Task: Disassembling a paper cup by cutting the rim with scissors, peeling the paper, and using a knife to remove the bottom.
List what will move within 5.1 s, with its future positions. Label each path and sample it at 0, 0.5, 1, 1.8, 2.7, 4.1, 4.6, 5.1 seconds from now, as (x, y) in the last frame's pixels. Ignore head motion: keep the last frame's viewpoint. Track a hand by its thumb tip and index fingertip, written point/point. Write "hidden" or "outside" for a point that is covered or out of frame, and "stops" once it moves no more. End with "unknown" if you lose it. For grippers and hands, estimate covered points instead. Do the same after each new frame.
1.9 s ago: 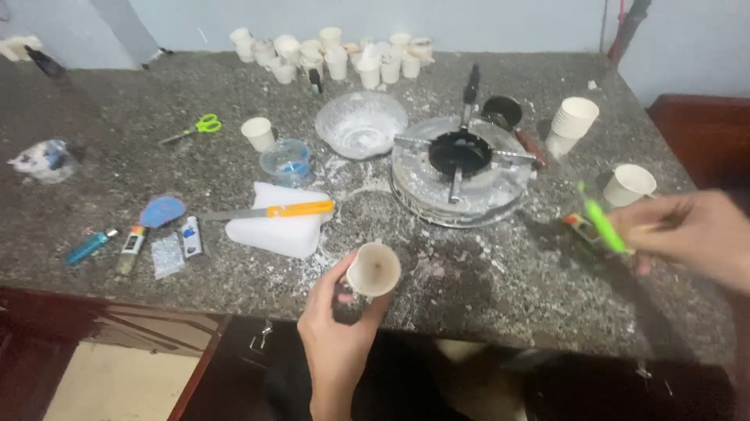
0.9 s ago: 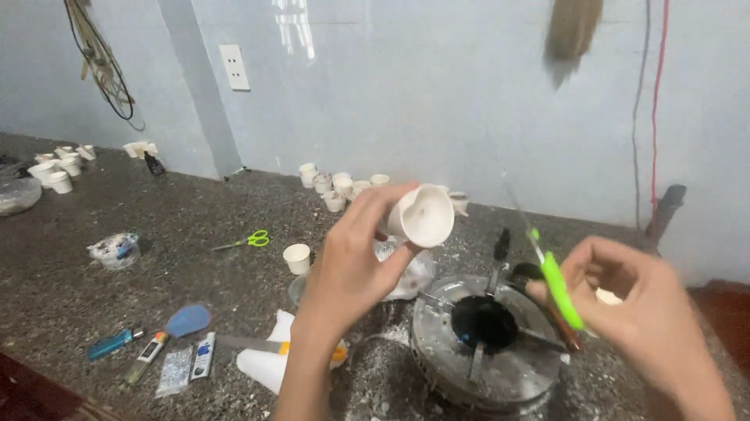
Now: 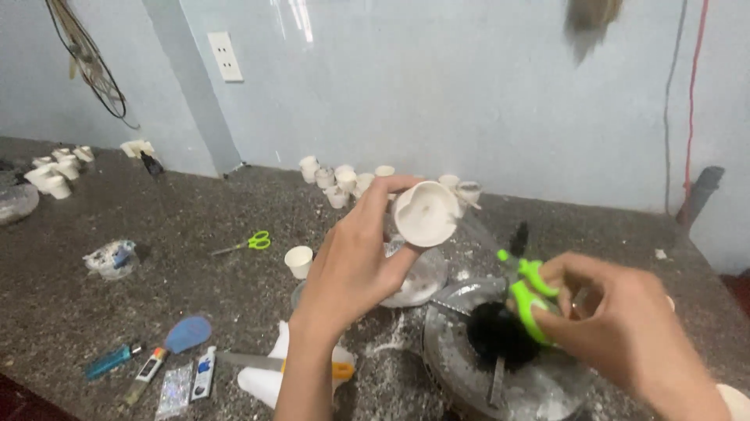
white paper cup mold: (425, 214) (443, 206) (438, 213) (391, 200) (393, 190) (342, 177) (366, 187) (365, 192)
large green-handled scissors: (513, 269) (510, 257) (493, 267) (444, 252) (436, 238) (378, 411) outside (367, 416)
white wax candle: (427, 216) hidden hidden (396, 205) (393, 190) (344, 182) (367, 190) (368, 195)
left hand: (412, 244)/(414, 193) (414, 227)/(441, 182) (400, 237)/(438, 185) (398, 202)/(379, 167) (412, 195)/(383, 167) (357, 197)/(329, 164) (369, 213)/(352, 175) (382, 215)/(358, 181)
right hand: (526, 314)/(525, 305) (526, 300)/(550, 315) (503, 301)/(539, 333) (469, 281)/(485, 302) (475, 256)/(456, 287) (409, 417)/outside outside (399, 409)/(395, 418)

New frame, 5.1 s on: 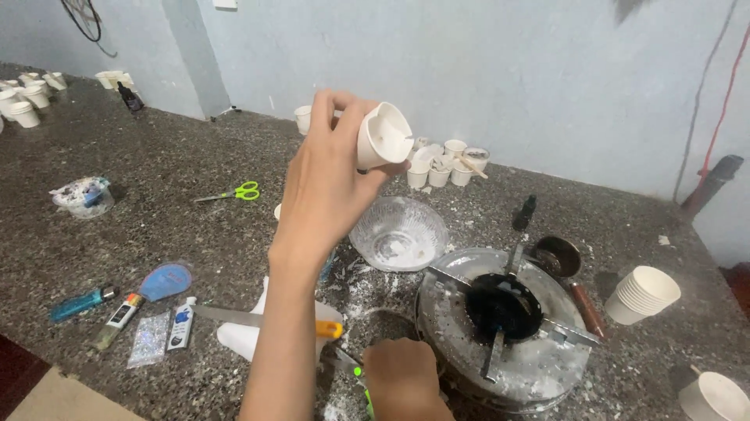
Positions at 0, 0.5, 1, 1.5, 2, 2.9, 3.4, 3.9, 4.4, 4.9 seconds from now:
white paper cup mold: (382, 136) (400, 154) (476, 202) (493, 224) (476, 213) (486, 211) (508, 222) (509, 210) (506, 222) (481, 198)
white wax candle: (386, 140) (402, 156) (474, 204) (492, 226) (489, 222) (483, 213) (504, 221) (497, 210) (508, 224) (478, 196)
left hand: (398, 165)/(376, 122) (412, 190)/(406, 132) (452, 212)/(497, 180) (482, 295)/(513, 187) (504, 211)/(512, 206) (502, 178)/(529, 175) (516, 178)/(544, 195) (496, 159)/(541, 192) (522, 193)/(537, 165) (479, 154)/(479, 199)
right hand: (389, 371)/(385, 380) (395, 334)/(383, 334) (486, 226)/(489, 255) (517, 224)/(521, 242) (487, 240)/(485, 284) (471, 231)/(466, 278) (496, 247)/(470, 302) (494, 245)/(457, 294) (472, 246)/(447, 275) (478, 241)/(495, 298)

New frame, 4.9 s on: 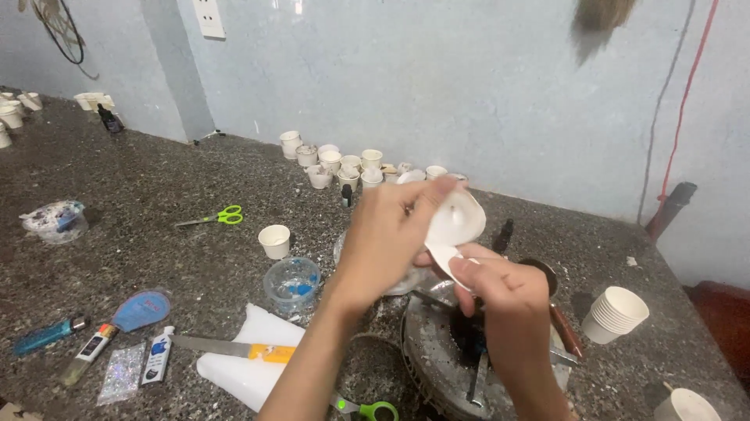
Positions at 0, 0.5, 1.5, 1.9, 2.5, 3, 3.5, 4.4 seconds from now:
white paper cup mold: (456, 222) (458, 216) (476, 223) (470, 208) (478, 234) (500, 233) (494, 246) (475, 250)
white wax candle: (454, 220) (447, 212) (471, 222) (461, 206) (472, 235) (486, 234) (478, 251) (465, 246)
left hand: (453, 182)/(454, 223) (433, 170)/(468, 187) (462, 185)/(479, 181) (441, 165)/(430, 232) (472, 195)/(501, 194) (478, 186)/(503, 157) (489, 214)/(531, 199) (478, 204)/(511, 235)
right hand: (455, 263)/(472, 318) (459, 260)/(469, 316) (464, 249)/(459, 289) (458, 256)/(463, 295) (440, 262)/(411, 277) (463, 266)/(456, 303) (453, 282)/(472, 346) (431, 285)/(420, 328)

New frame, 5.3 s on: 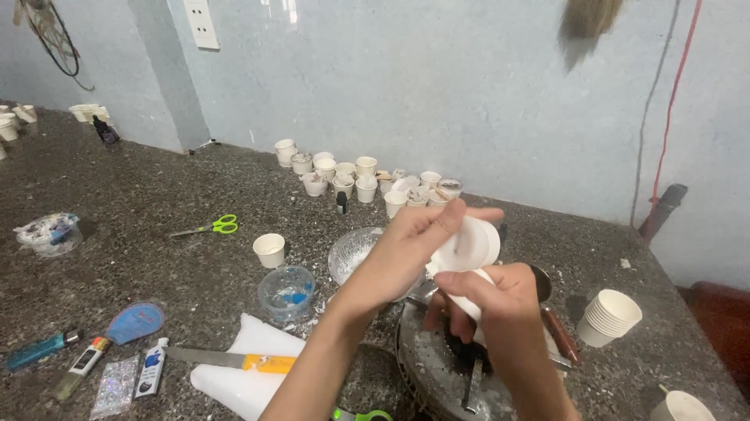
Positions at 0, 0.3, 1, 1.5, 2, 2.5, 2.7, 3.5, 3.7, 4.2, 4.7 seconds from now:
white paper cup mold: (472, 248) (466, 262) (472, 253) (475, 250) (461, 248) (453, 274) (470, 264) (479, 216) (480, 220) (488, 236) (499, 223)
white wax candle: (465, 244) (461, 254) (468, 243) (472, 245) (454, 239) (451, 260) (467, 250) (465, 216) (465, 219) (472, 234) (481, 218)
left hand: (463, 204)/(502, 222) (468, 219)/(495, 254) (461, 200)/(490, 228) (467, 219)/(482, 234) (452, 196)/(481, 235) (467, 221)/(488, 267) (467, 210)/(499, 250) (472, 247)/(486, 185) (477, 250)/(488, 193) (482, 269)/(498, 209) (465, 237)/(475, 154)
right hand: (435, 280)/(455, 328) (433, 306)/(453, 354) (439, 274)/(442, 315) (436, 274)/(479, 320) (426, 277)/(409, 303) (427, 310)/(405, 324) (438, 287)/(414, 310) (469, 263)/(456, 205) (503, 240)/(477, 201) (488, 253)/(487, 204) (480, 261)/(517, 202)

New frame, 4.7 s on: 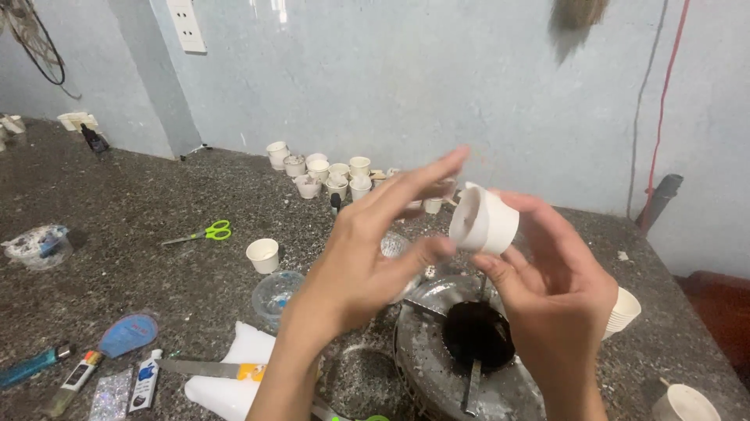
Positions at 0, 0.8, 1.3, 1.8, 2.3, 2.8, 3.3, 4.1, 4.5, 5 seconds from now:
white paper cup mold: (491, 223) (492, 238) (478, 233) (469, 229) (487, 241) (478, 244) (455, 221) (451, 220) (449, 218) (462, 229)
white wax candle: (472, 219) (475, 248) (467, 243) (459, 233) (476, 247) (458, 248) hidden hidden hidden hidden
left hand: (453, 243)/(462, 154) (459, 255)/(510, 203) (443, 211)/(463, 240) (479, 234)/(474, 208) (500, 249)/(493, 216) (465, 228)/(488, 212) (452, 206)/(465, 189) (445, 200)/(452, 182) (449, 205)/(455, 185) (454, 216)/(473, 196)
right hand: (473, 263)/(508, 202) (507, 232)/(486, 264) (496, 234)/(471, 209) (489, 237)/(481, 210) (516, 231)/(500, 228) (510, 228)/(487, 226) (479, 232)/(475, 209) (465, 255)/(474, 224) (468, 256)/(476, 232) (495, 245)/(495, 233)

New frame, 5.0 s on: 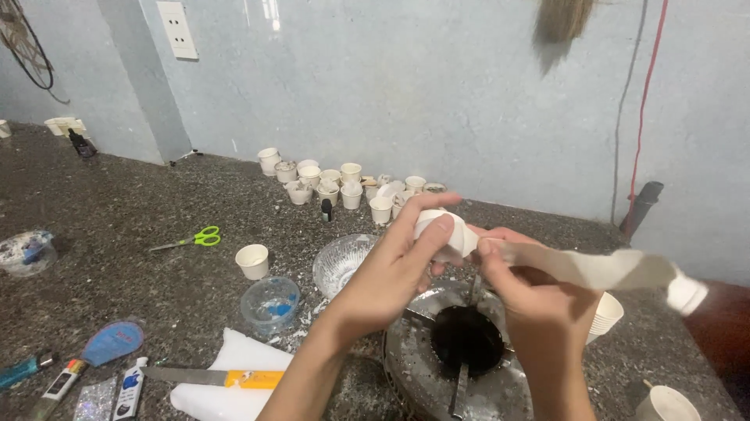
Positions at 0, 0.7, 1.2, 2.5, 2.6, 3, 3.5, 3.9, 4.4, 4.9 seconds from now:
white paper cup mold: (452, 235) (449, 228) (462, 231) (463, 233) (463, 235) (466, 249) (476, 249) (437, 271) (451, 286) (494, 268)
white wax candle: hidden hidden (449, 237) (448, 241) (447, 243) (442, 249) (421, 231) (416, 239) (425, 244) (434, 249)
left hand: (444, 222)/(463, 203) (439, 217)/(451, 196) (473, 232)/(476, 212) (491, 240)/(465, 240) (490, 235)/(467, 241) (456, 213)/(455, 238) (450, 211)/(446, 218) (451, 216)/(420, 256) (467, 251)/(470, 277) (433, 215)/(459, 239)
right hand: (485, 250)/(485, 239) (484, 241)/(477, 232) (487, 239)/(485, 238) (485, 245)/(481, 251) (478, 244)/(471, 278) (471, 250)/(466, 260) (448, 254)/(450, 252) (428, 270)/(437, 322) (448, 281)/(441, 326) (523, 283)/(478, 307)

